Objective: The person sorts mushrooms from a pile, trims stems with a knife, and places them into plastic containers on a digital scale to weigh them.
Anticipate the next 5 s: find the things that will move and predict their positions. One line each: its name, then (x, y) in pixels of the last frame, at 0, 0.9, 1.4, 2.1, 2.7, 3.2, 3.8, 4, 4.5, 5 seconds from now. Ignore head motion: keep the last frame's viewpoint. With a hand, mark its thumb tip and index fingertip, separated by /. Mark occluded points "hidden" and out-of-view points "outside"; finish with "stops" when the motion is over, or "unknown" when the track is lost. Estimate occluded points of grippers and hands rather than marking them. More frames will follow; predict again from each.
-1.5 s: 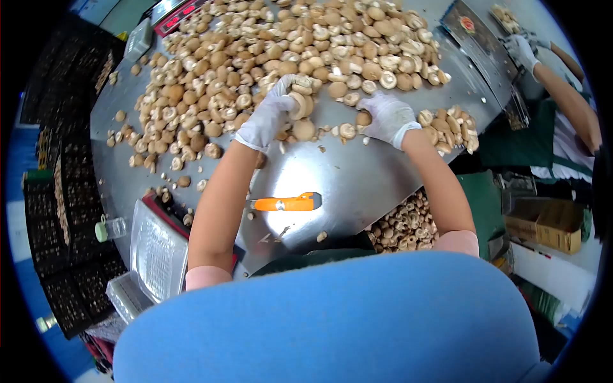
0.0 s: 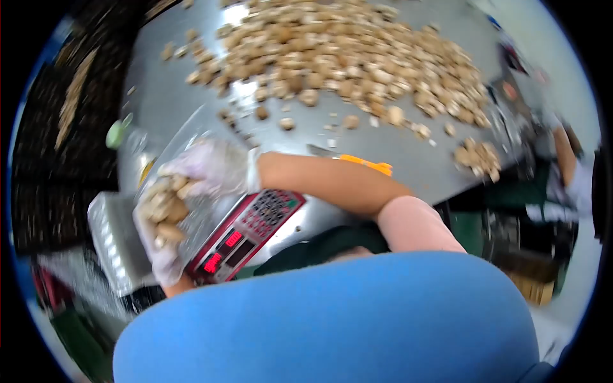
handful of mushrooms: (163, 206) (183, 178) (183, 178) (183, 178) (183, 178) (183, 178) hidden hidden hidden hidden
handful of mushrooms: hidden hidden hidden (387, 71) (356, 84) (212, 187) (174, 186) (174, 186) hidden hidden
handful of mushrooms: hidden hidden hidden hidden (389, 55) (306, 92) (199, 149) (213, 145) (213, 145) hidden
left hand: (176, 238)/(161, 194) (215, 170)/(199, 126) (397, 124)/(412, 116) (387, 80)/(388, 80) (353, 79)/(347, 64) (223, 196)/(200, 164) (182, 219)/(145, 201) (179, 216)/(154, 201) (185, 190)/(164, 182) (191, 191)/(170, 186)
right hand: (187, 197)/(165, 172) (427, 102)/(428, 86) (463, 94)/(455, 87) (430, 91)/(426, 80) (389, 62)/(389, 58) (306, 113)/(286, 85) (178, 173)/(164, 146) (186, 134)/(190, 127) (195, 156)/(179, 143) (187, 188)/(170, 166)

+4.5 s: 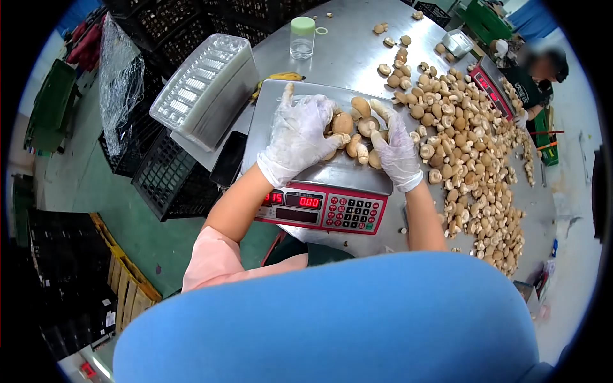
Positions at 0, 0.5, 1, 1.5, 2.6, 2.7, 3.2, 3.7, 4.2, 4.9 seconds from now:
clear plastic tray: (337, 132) (337, 132) (337, 132) (337, 132) (337, 132) (337, 132) (337, 132) (337, 132) (337, 132) (400, 186)
left hand: (340, 136)/(335, 112) (355, 147)/(356, 126) (359, 107)/(367, 105) (348, 113)/(363, 108) (330, 126)/(344, 104) (330, 127)/(347, 108) (312, 109)/(322, 83) (324, 108)/(339, 86) (255, 123)/(259, 111) (350, 163)/(354, 128)
right hand: (371, 128)/(371, 106) (358, 143)/(367, 116) (351, 128)/(359, 113) (355, 129)/(366, 123) (373, 146)/(372, 137) (373, 153)/(375, 145) (359, 139)/(359, 128) (416, 150)/(418, 141) (408, 154)/(403, 145) (432, 207)/(430, 198)

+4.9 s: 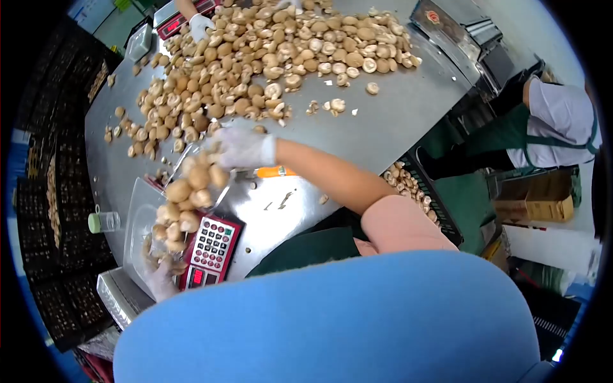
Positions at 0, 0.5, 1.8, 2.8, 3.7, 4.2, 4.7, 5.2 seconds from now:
clear plastic tray: (190, 199) (387, 127) (420, 102) stops
left hand: (162, 248)/(144, 232) (351, 149)/(337, 127) (127, 311)/(128, 309) (158, 260)/(148, 250) (255, 102)/(258, 97) (254, 95)/(246, 93) (248, 90)/(253, 80) (282, 61)/(292, 53)
right hand: (216, 164)/(215, 156) (421, 119)/(421, 119) (327, 120)/(326, 111) (293, 86)/(273, 70) (321, 78)/(319, 77) (304, 126)/(303, 112) (310, 68)/(311, 59) (311, 72)/(304, 68)

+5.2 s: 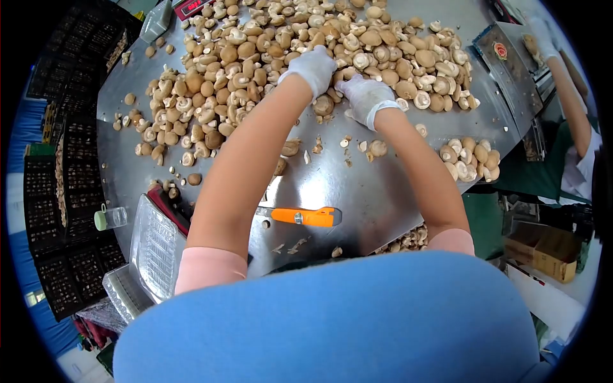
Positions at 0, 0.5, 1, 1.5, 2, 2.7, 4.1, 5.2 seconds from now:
handful of mushrooms: (321, 50) (263, 81) (156, 230) (150, 272) stops
handful of mushrooms: (345, 81) (355, 105) (196, 213) (150, 248) (154, 243) stops
left hand: (318, 74)/(332, 64) (264, 81)/(274, 64) (157, 259)/(158, 222) (160, 285)/(134, 267) (148, 289)/(119, 265) (147, 273)/(114, 265) (253, 92)/(272, 66) (122, 240)/(119, 211)
right hand: (352, 98)/(344, 90) (354, 115)/(348, 90) (191, 235)/(172, 201) (155, 259)/(139, 252) (136, 235)/(136, 224) (201, 199)/(192, 187) (304, 93)/(298, 74) (236, 119)/(214, 102)

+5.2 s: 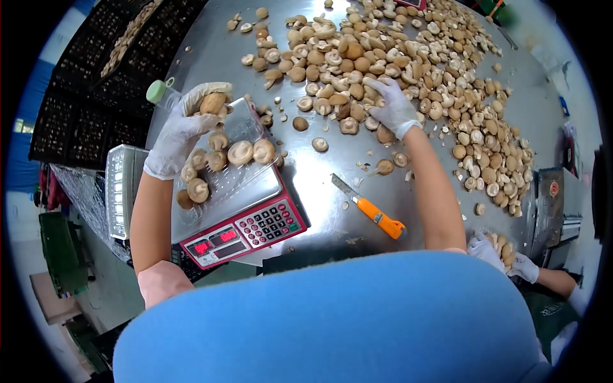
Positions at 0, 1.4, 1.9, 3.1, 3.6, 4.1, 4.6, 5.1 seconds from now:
left hand: (218, 120)/(230, 92) (215, 201)/(176, 153) (173, 204)/(147, 160) (233, 134)/(231, 103) (146, 130)/(153, 102) (152, 208)/(146, 184) (190, 214)/(175, 203) (178, 227)/(170, 220)
right hand: (373, 106)/(367, 80) (198, 152)/(179, 124) (195, 126)/(192, 108) (304, 117)/(298, 116) (312, 112)/(305, 105) (248, 123)/(244, 120) (160, 181)/(146, 163) (160, 164)/(159, 161)

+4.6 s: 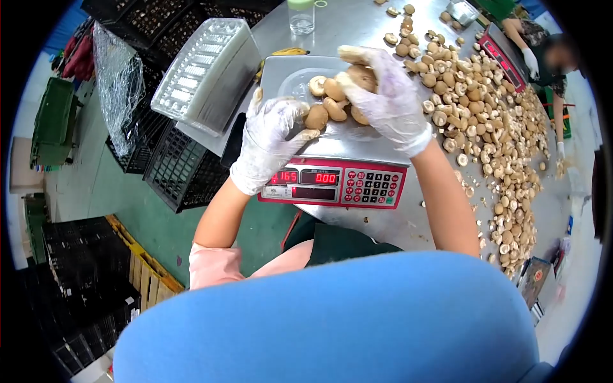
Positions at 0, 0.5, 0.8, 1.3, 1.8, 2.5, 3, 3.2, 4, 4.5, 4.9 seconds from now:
clear plastic tray: (354, 103) (354, 103) (354, 103) (357, 109) (369, 128) (367, 122) stops
brown mushroom with cracked cap: hidden hidden hidden hidden hidden (402, 178) (431, 220) (431, 225) (428, 227) stops
left hand: (311, 135)/(306, 113) (292, 140)/(288, 127) (276, 109)/(272, 91) (301, 121)/(294, 82) (314, 134)/(323, 103) (379, 184)/(401, 180) (422, 227)/(434, 212) (425, 228)/(434, 216) (422, 239)/(435, 210) (422, 240)/(435, 213) (420, 239)/(430, 212)
right hand: (344, 81)/(346, 53) (362, 67)/(351, 62) (433, 100)/(433, 93) (419, 105)/(418, 112) (429, 132)/(427, 137) (417, 191)/(419, 165) (435, 231)/(435, 205) (431, 234)/(435, 212) (428, 234)/(441, 220) stops

